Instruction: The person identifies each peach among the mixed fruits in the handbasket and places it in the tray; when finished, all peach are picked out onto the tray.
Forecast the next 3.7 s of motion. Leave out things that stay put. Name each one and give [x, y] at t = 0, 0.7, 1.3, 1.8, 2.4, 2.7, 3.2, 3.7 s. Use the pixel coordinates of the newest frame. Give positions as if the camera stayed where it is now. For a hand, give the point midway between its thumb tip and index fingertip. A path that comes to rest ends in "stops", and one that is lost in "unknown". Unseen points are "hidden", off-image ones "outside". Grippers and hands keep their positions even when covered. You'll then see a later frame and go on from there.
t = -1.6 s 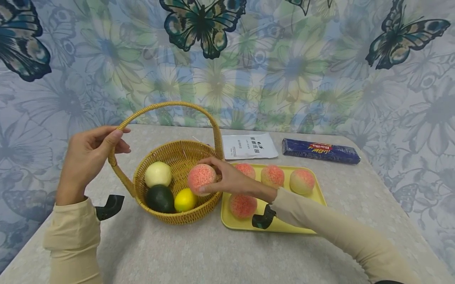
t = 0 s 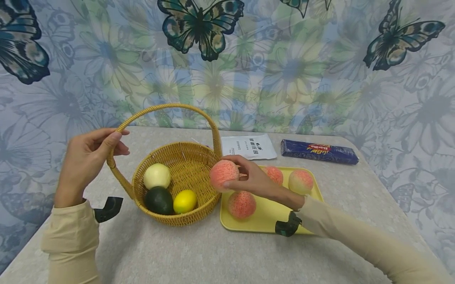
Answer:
pink speckled peach: [225, 176] [239, 176] [251, 181] [259, 183] [263, 187] [267, 190] [272, 195] [273, 203]
right hand: [218, 171] [233, 171] [244, 175] [252, 177] [256, 181] [260, 184] [266, 190] [266, 196]

